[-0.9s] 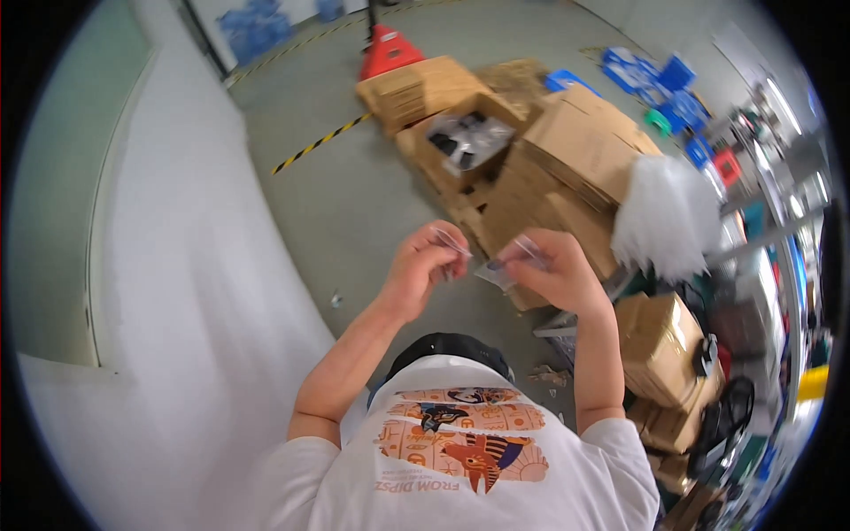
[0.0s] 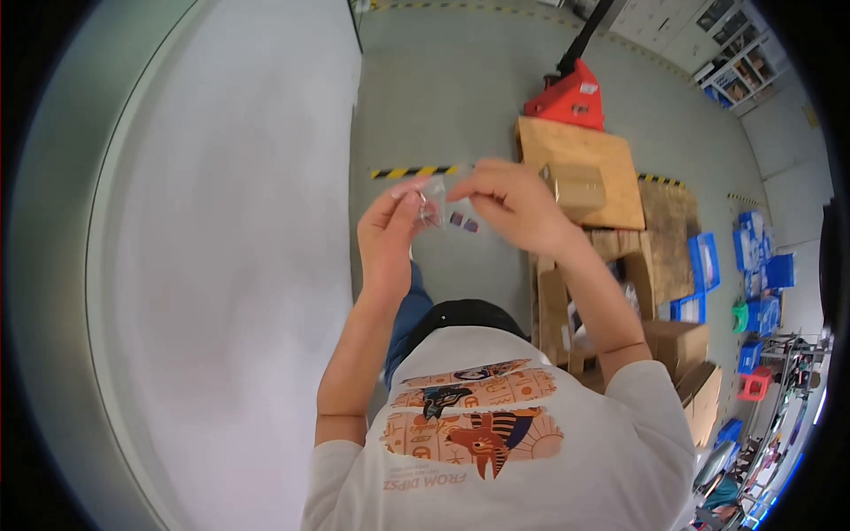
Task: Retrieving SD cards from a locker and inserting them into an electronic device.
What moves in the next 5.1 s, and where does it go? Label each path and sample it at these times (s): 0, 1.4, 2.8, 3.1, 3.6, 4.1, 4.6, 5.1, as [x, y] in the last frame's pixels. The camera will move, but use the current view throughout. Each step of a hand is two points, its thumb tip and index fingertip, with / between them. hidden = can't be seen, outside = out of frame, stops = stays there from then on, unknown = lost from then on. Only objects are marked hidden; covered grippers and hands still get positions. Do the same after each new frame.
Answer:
small clear plastic bag of SD cards: [430, 203] hidden outside outside [647, 9] [678, 16] [685, 23] [687, 28]
small clear plastic bag of SD cards: [465, 215] hidden hidden outside [656, 11] [686, 19] [692, 22] [690, 28]
left hand: [411, 194]/[427, 180] outside outside outside [649, 11]/[651, 12] [677, 14]/[680, 18] [683, 21]/[686, 24] [689, 29]/[689, 30]
right hand: [473, 204]/[460, 192] outside outside outside [655, 10]/[656, 11] [687, 19]/[687, 21] [693, 23]/[694, 23] [693, 28]/[694, 27]

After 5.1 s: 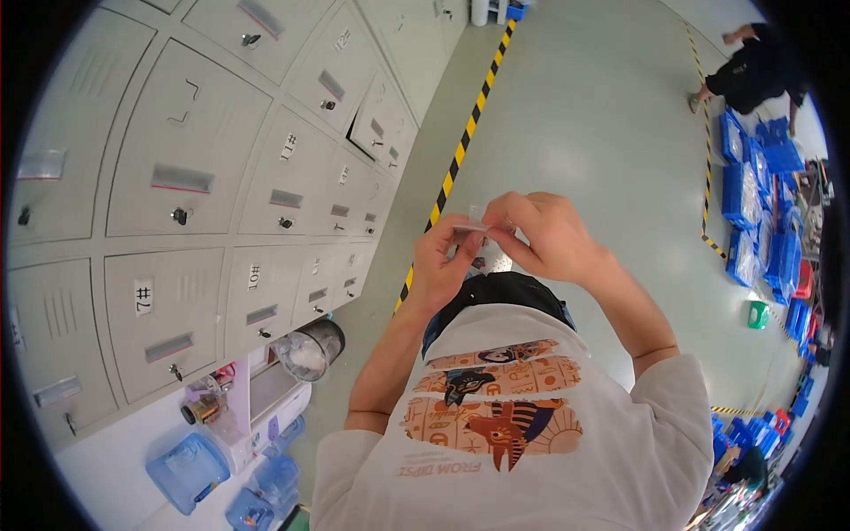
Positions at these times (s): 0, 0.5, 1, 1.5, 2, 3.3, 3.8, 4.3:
small clear plastic bag of SD cards: [467, 235] [343, 177] [355, 185] [371, 131] hidden hidden hidden hidden
small clear plastic bag of SD cards: [483, 242] [354, 179] [363, 189] hidden hidden hidden hidden hidden
gray metal locker door: [375, 121] [375, 121] [393, 126] [411, 108] [381, 115] hidden hidden hidden
left hand: [477, 238]/[480, 223] [349, 177]/[346, 176] [361, 187]/[361, 193] [361, 125]/[364, 129] [362, 149]/[365, 147] [340, 195]/[349, 189] [507, 141]/[515, 139] [662, 115]/[663, 114]
right hand: [495, 233]/[493, 222] [376, 148]/[387, 131] [396, 149]/[405, 136] [434, 124]/[429, 116] [415, 148]/[420, 133] [520, 251]/[521, 256] [510, 410]/[501, 410] [678, 417]/[678, 418]

